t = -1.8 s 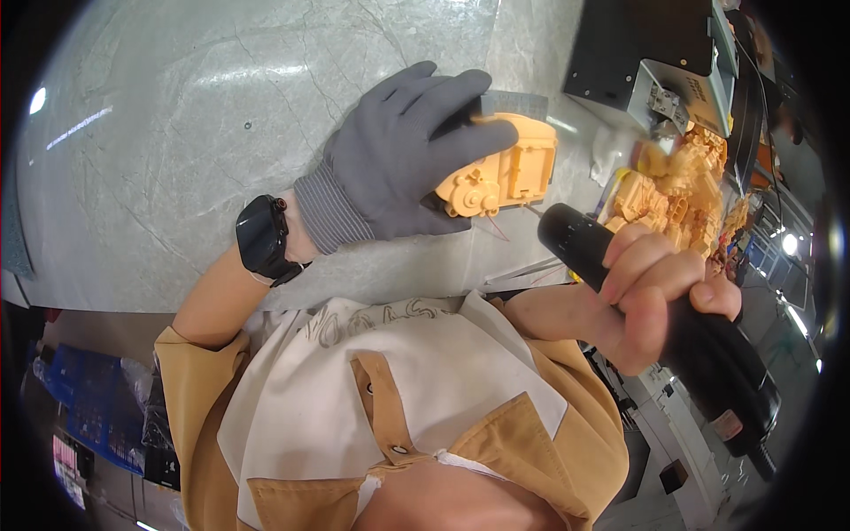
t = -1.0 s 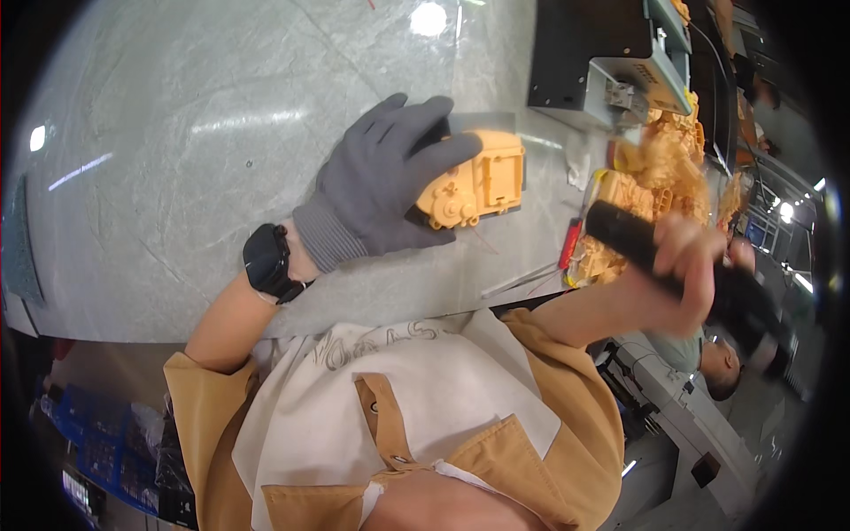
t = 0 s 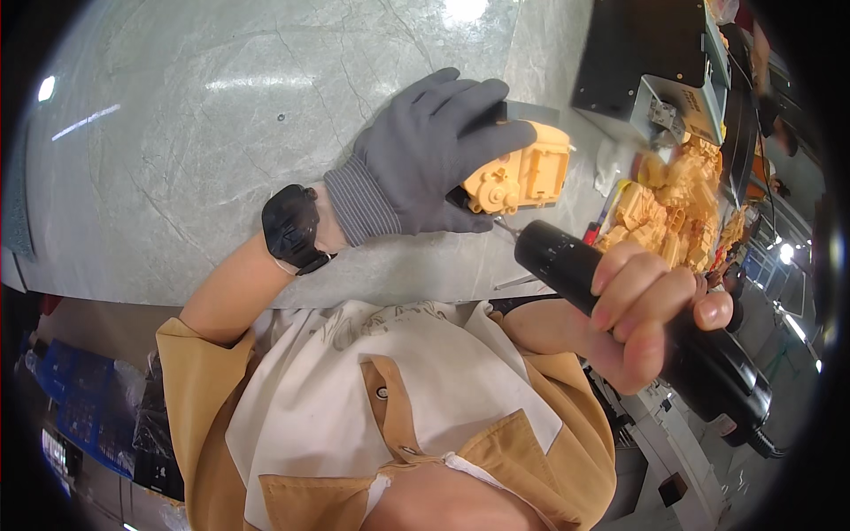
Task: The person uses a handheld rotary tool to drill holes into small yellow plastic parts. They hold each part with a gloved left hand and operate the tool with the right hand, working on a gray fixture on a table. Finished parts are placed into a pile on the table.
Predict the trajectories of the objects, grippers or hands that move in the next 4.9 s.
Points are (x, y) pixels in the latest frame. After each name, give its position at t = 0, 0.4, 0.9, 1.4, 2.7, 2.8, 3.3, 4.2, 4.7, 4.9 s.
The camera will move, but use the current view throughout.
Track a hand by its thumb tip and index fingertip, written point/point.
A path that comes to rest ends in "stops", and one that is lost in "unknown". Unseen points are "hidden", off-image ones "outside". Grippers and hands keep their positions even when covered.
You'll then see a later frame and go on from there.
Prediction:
black electric screwdriver: (648, 321) (644, 308) (647, 309) (647, 294) (649, 300) (646, 308) (620, 346) (752, 212) (707, 292) (713, 263)
left hand: (482, 213)/(527, 129) (488, 220)/(523, 132) (494, 212)/(527, 130) (493, 211)/(526, 133) (490, 210)/(527, 133) (485, 205)/(528, 134) (475, 208)/(526, 145) (466, 198)/(501, 121) (478, 203)/(506, 108) (476, 202)/(507, 108)
right hand: (631, 339)/(727, 309) (652, 316)/(727, 287) (662, 324)/(730, 288) (656, 297)/(724, 257) (659, 310)/(731, 272) (649, 316)/(730, 281) (546, 302)/(659, 318) (750, 170)/(771, 179) (700, 284)/(775, 267) (713, 235)/(784, 209)

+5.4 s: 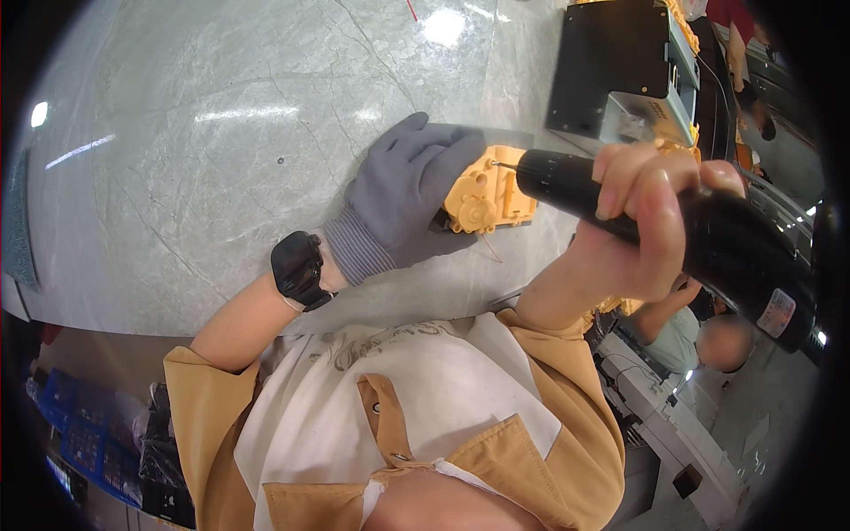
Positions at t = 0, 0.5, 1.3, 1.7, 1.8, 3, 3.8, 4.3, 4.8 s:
black electric screwdriver: (671, 228) (653, 204) (633, 369) (602, 434) (602, 433) (640, 351) (630, 346) (630, 338) (628, 330)
yellow plastic gearbox housing: (491, 189) (494, 192) (544, 212) (465, 219) (181, 368) hidden hidden hidden hidden
yellow plastic gearbox housing: hidden hidden hidden hidden hidden (481, 19) (494, 205) (505, 195) (496, 199)
left hand: (464, 227)/(483, 140) (468, 229)/(482, 149) (490, 219)/(526, 118) (368, 241)/(370, 187) (192, 370)/(148, 330) (488, 46)/outside (465, 241)/(523, 179) (478, 230)/(538, 183) (464, 229)/(535, 183)
right hand: (655, 191)/(722, 161) (632, 201)/(694, 156) (635, 436)/(683, 397) (620, 485)/(635, 483) (625, 490)/(633, 494) (622, 380)/(659, 358) (617, 373)/(657, 346) (619, 368)/(662, 338) (616, 362)/(660, 329)

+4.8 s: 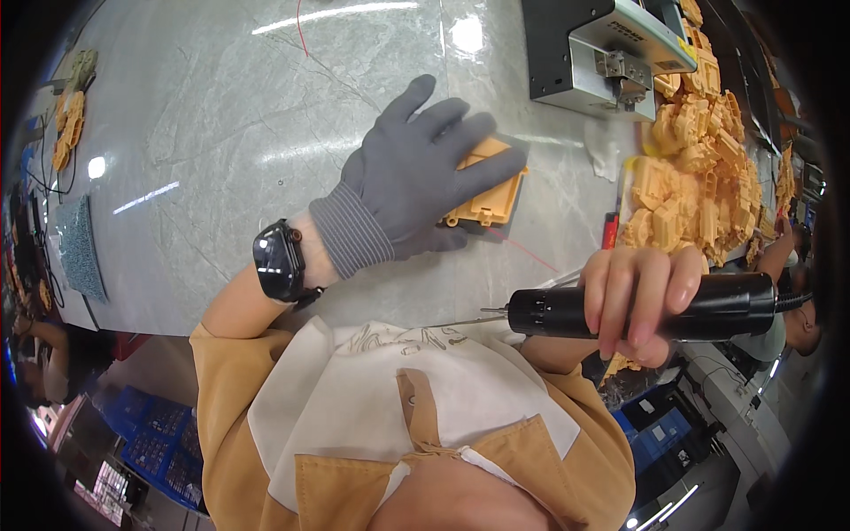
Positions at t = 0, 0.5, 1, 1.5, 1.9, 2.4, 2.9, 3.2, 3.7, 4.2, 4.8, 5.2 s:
black electric screwdriver: (641, 309) (641, 306) (659, 317) (754, 136) (706, 275) (666, 254) (642, 233) (645, 254) (732, 162) (605, 280) (562, 264) (543, 253)
yellow plastic gearbox housing: (481, 182) (469, 218) (507, 213) (469, 167) (485, 166) stops
gray plastic fixture: (470, 186) (470, 186) (470, 174) (470, 163) (482, 162) stops
left hand: (461, 221)/(513, 155) (433, 250)/(499, 180) (512, 250)/(559, 152) (466, 213)/(458, 118) (465, 210)/(465, 132) (468, 210)/(469, 132) (470, 215)/(474, 134) (469, 214)/(469, 136) (467, 212)/(470, 133) (472, 209)/(471, 129) (465, 213)/(475, 128) (467, 217)/(478, 132)
right hand: (633, 355)/(686, 302) (634, 348)/(685, 298) (672, 360)/(720, 297) (739, 78)/(764, 81) (706, 257)/(773, 213) (648, 231)/(728, 183) (607, 205)/(694, 172) (642, 246)/(700, 196) (725, 114)/(760, 108) (582, 294)/(711, 221) (523, 273)/(650, 211) (493, 260)/(603, 203)

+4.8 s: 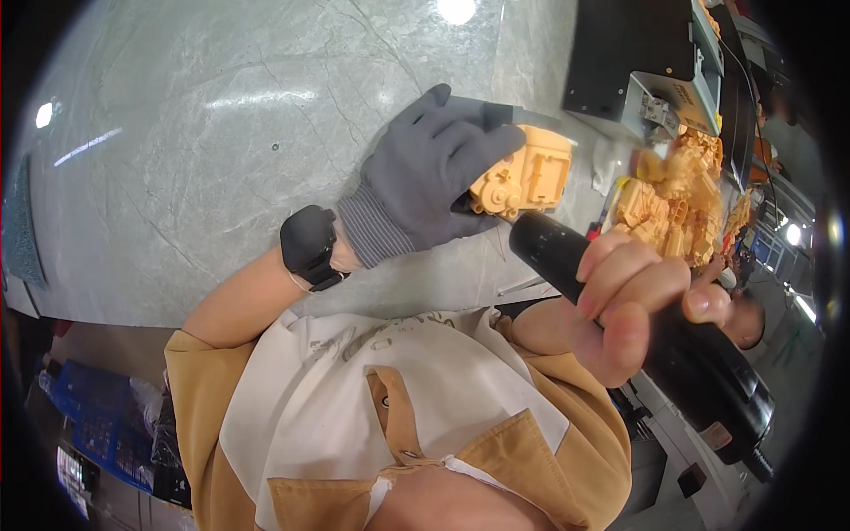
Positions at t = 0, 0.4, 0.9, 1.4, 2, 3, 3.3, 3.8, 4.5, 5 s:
black electric screwdriver: (644, 321) (636, 313) (615, 328) (614, 321) (615, 319) (726, 310) (755, 208) (708, 291) (707, 224) (682, 205)
left hand: (478, 208)/(524, 132) (480, 213)/(527, 138) (487, 207)/(526, 137) (492, 206)/(528, 137) (490, 207)/(526, 134) (478, 210)/(515, 131) (476, 213)/(505, 126) (481, 216)/(511, 133) (490, 218)/(510, 137) (498, 227)/(495, 98)
right hand: (607, 319)/(712, 303) (581, 303)/(689, 290) (589, 328)/(718, 306) (612, 326)/(700, 300) (611, 325)/(698, 299) (750, 293)/(782, 293) (753, 158)/(775, 175) (704, 268)/(772, 236) (688, 194)/(754, 151) (680, 185)/(753, 163)

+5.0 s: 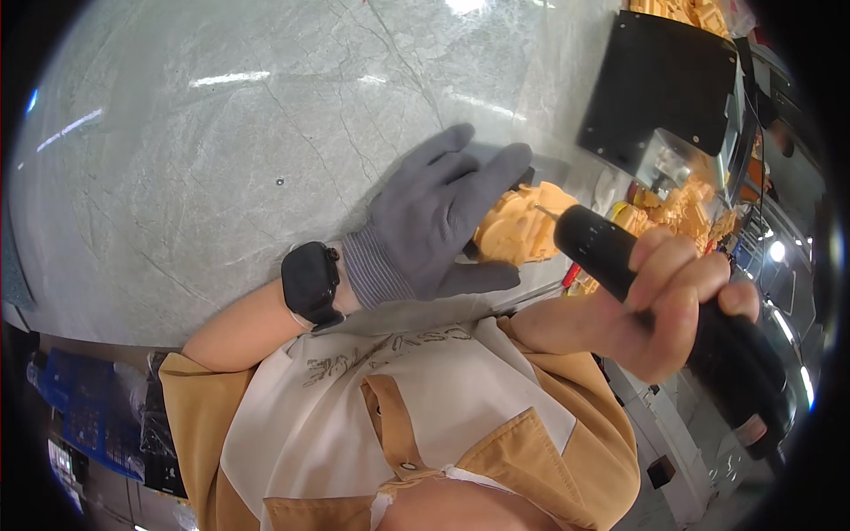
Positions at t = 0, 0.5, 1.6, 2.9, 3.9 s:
black electric screwdriver: (680, 319) (679, 371) (658, 307) (635, 298) (632, 312)
yellow plastic gearbox housing: (522, 223) (537, 229) (161, 351) hidden hidden
yellow plastic gearbox housing: outside outside outside (418, 122) (559, 260)
left hand: (504, 267)/(524, 148) (525, 256)/(523, 148) (161, 371)/(155, 349) (411, 185)/(376, 83) (533, 308)/(591, 288)
right hand: (684, 309)/(752, 293) (708, 413)/(729, 396) (688, 317)/(698, 285) (658, 306)/(671, 269) (659, 323)/(672, 289)

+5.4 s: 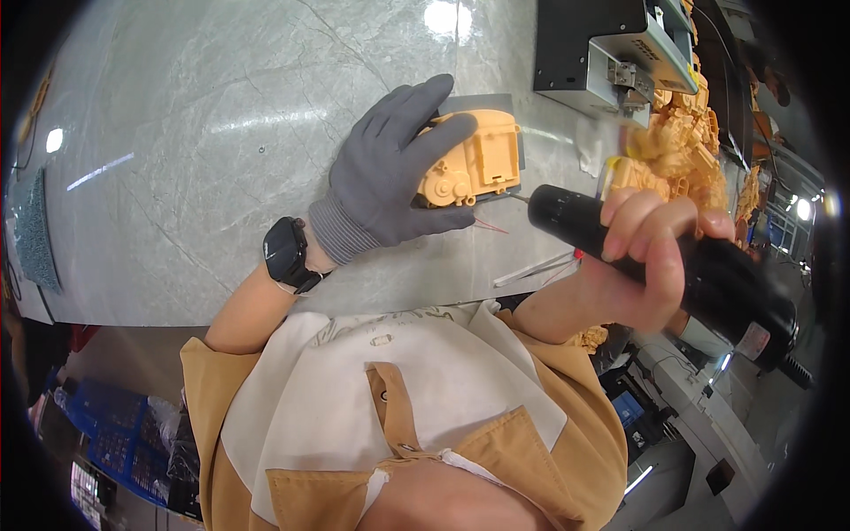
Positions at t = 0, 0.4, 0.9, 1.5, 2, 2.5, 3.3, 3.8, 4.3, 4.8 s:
black electric screwdriver: (667, 265) (659, 251) (732, 249) (650, 324) (614, 259) (599, 286) (677, 279) (657, 199) (623, 155) (672, 244)
yellow plastic gearbox housing: (470, 158) (470, 158) (473, 158) (474, 158) (476, 157) (475, 156) (481, 178) stops
left hand: (464, 214)/(474, 118) (463, 215)/(478, 127) (454, 209)/(468, 120) (444, 207)/(470, 114) (449, 205)/(474, 115) (444, 205)/(471, 113) (447, 221)/(473, 117) (452, 218)/(469, 114) (458, 218)/(467, 116) (467, 219)/(453, 109)
right hand: (668, 254)/(726, 204) (629, 223)/(679, 196) (761, 236)/(784, 218) (631, 323)/(729, 293) (563, 236)/(679, 195) (516, 255)/(600, 234) (673, 269)/(746, 233) (634, 151)/(704, 116) (605, 138)/(653, 73) (699, 242)/(743, 210)

